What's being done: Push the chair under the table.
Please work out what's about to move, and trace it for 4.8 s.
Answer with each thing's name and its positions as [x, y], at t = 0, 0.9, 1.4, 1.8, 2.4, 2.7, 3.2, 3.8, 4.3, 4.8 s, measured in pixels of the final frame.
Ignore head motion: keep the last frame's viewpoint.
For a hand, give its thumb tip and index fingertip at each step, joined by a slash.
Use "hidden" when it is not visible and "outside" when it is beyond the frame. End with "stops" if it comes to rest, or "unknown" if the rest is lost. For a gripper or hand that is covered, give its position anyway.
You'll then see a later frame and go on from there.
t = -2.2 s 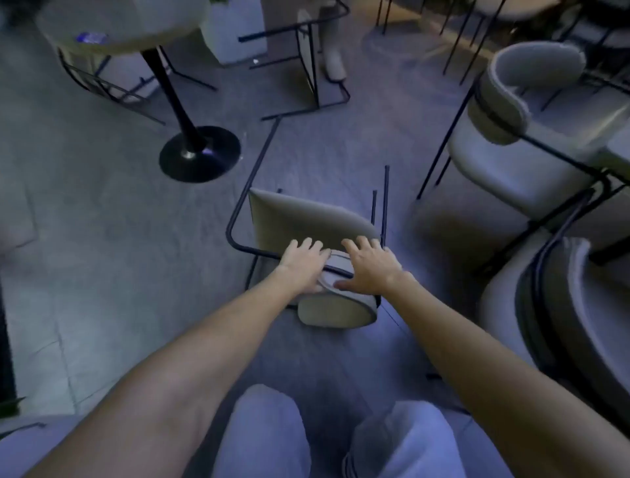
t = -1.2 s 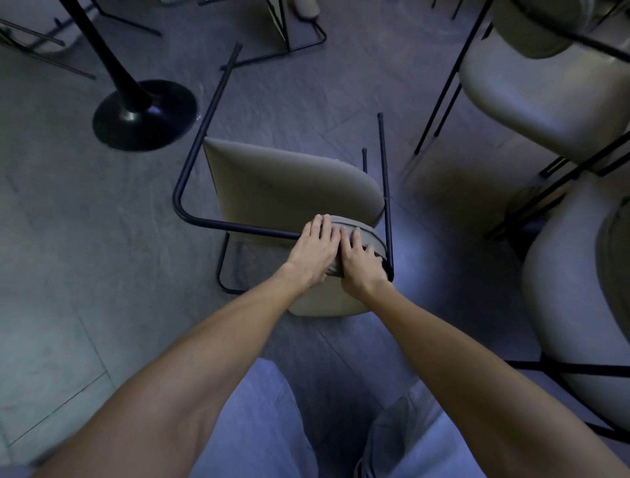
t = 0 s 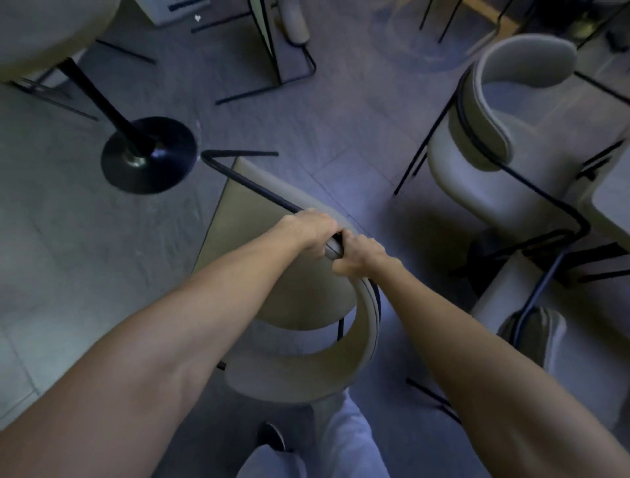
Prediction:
beige padded chair with black metal frame: [290, 271] [319, 161] [329, 153] [321, 140] [319, 168] [314, 169] [300, 170] [229, 178] [178, 177] [152, 173]
left hand: [318, 251]/[331, 240] [359, 114]/[360, 91] [365, 110]/[364, 82] [379, 118]/[361, 94] [390, 212]/[366, 205] [375, 210]/[366, 200] [362, 205]/[353, 196] [277, 206]/[269, 198] [172, 216]/[170, 203] [92, 214]/[95, 201]
right hand: [340, 264]/[344, 243] [368, 115]/[374, 85] [373, 114]/[375, 78] [388, 125]/[370, 96] [404, 199]/[386, 183] [397, 195]/[378, 186] [385, 185]/[368, 188] [300, 184]/[290, 189] [209, 197]/[203, 197] [149, 193]/[132, 194]

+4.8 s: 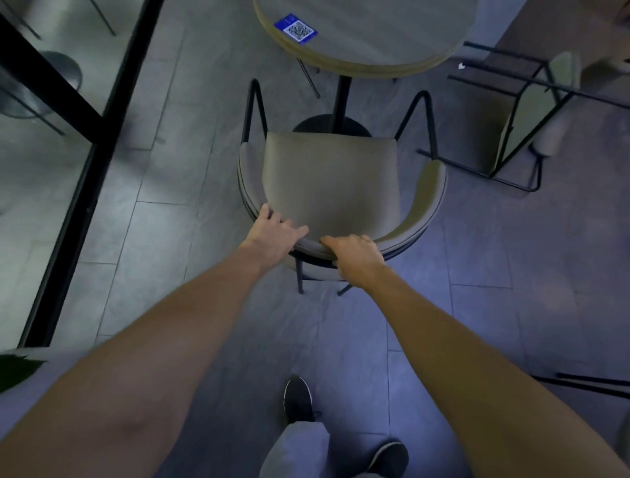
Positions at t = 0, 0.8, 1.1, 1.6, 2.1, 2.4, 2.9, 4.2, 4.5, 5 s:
beige padded chair with black metal frame: [335, 192] [332, 163] [331, 158] [323, 165] stops
left hand: [285, 239]/[296, 227] [266, 186]/[281, 171] [266, 175]/[279, 161] [294, 173]/[284, 158] [220, 15]/[208, 0] outside outside outside outside outside
right hand: [344, 259]/[329, 245] [349, 212]/[332, 198] [343, 207]/[328, 190] [314, 182]/[318, 164] [229, 33]/[252, 15] outside outside outside outside outside

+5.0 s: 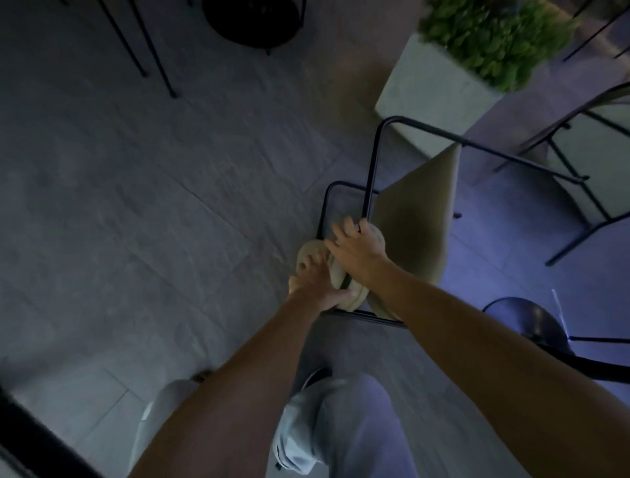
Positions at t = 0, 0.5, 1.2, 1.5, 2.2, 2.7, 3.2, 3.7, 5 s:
beige padded chair with black metal frame: [399, 235] [401, 232] [406, 232] [401, 224] [410, 247] [430, 290] [445, 351] [446, 355] [533, 377]
left hand: [356, 291]/[317, 246] [358, 280]/[319, 248] [360, 259]/[333, 218] [340, 235]/[338, 177] [349, 291]/[403, 231] [354, 368]/[379, 347] [377, 458]/[387, 451] [346, 366]/[369, 364] [518, 358]/[530, 366]
right hand: [342, 256]/[330, 231] [339, 253]/[326, 236] [356, 242]/[353, 206] [363, 235]/[367, 183] [396, 296]/[421, 259] [416, 419]/[429, 389] outside [352, 446]/[371, 423] [527, 427]/[524, 416]

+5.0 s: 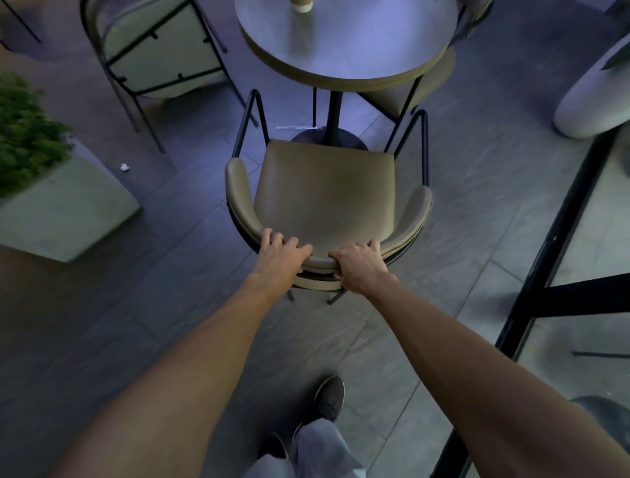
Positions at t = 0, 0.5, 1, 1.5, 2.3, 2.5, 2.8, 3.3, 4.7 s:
beige padded chair with black metal frame: [327, 202] [330, 178] [330, 174] [329, 185] stops
beige padded chair with black metal frame: [162, 51] [162, 51] [162, 51] [162, 51] [162, 51] [162, 51] [162, 51] [162, 51] [159, 64]
left hand: [298, 261]/[304, 252] [308, 221]/[311, 213] [309, 216]/[312, 205] [274, 177]/[268, 167] [109, 66]/[106, 63] [103, 36]/[100, 34] outside outside [85, 3]/[94, 3]
right hand: [338, 266]/[333, 263] [344, 226]/[341, 221] [343, 221]/[343, 213] [272, 178]/[285, 167] [143, 71]/[156, 58] [131, 38]/[144, 27] outside outside [86, 1]/outside

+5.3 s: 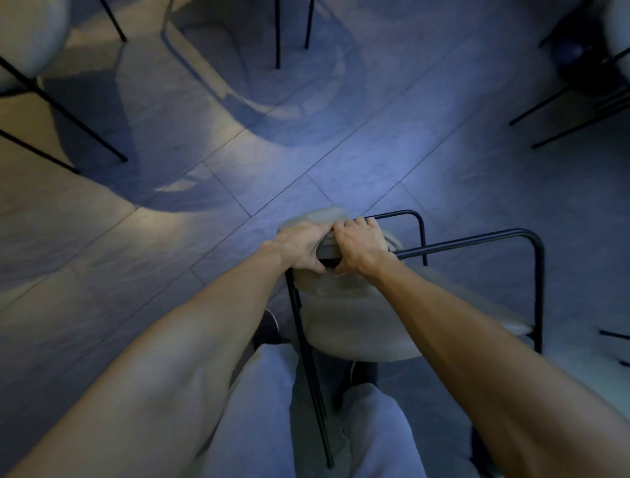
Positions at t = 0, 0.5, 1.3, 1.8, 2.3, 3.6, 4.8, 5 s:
beige padded chair with black metal frame: [374, 310] [449, 288] [488, 304] [451, 298] [421, 320] [404, 341] [511, 418] [527, 430]
left hand: [329, 272]/[333, 237] [474, 220]/[501, 185] [530, 220]/[573, 212] [409, 224]/[444, 222] [349, 253]/[375, 246] [354, 233]/[387, 231] [536, 385]/[541, 390] [560, 397]/[564, 400]
right hand: [335, 270]/[345, 228] [485, 229]/[525, 195] [521, 239]/[576, 242] [423, 258]/[447, 253] [323, 322]/[357, 314] [325, 274]/[354, 275] outside/[514, 449] outside/[540, 462]

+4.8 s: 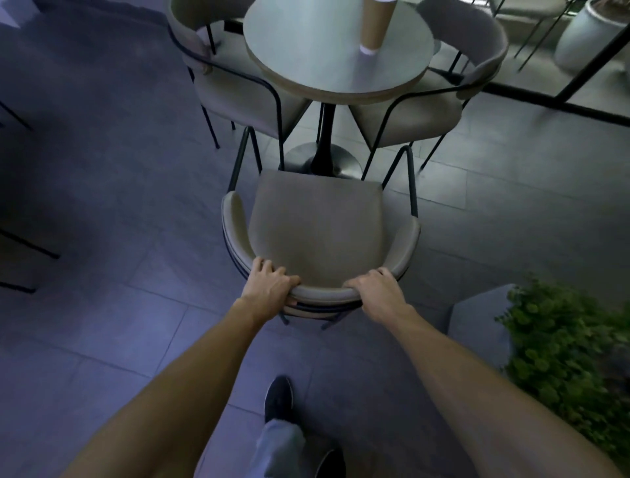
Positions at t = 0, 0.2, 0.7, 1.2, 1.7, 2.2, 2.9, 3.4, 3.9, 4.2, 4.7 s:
beige padded chair with black metal frame: [318, 235] [319, 221] [318, 200] [320, 200] [319, 194] [300, 190] stops
left hand: [293, 290]/[294, 277] [292, 267]/[291, 256] [287, 234]/[289, 225] [298, 231]/[298, 223] [313, 231]/[304, 216] [431, 134]/[416, 125] [538, 51]/[517, 46] outside outside outside outside/[506, 4]
right hand: [365, 288]/[343, 281] [362, 265]/[340, 259] [352, 233]/[334, 232] [361, 228]/[341, 226] [360, 229]/[352, 222] [439, 141]/[445, 132] [550, 65]/[557, 48] outside outside outside [512, 2]/[498, 2]

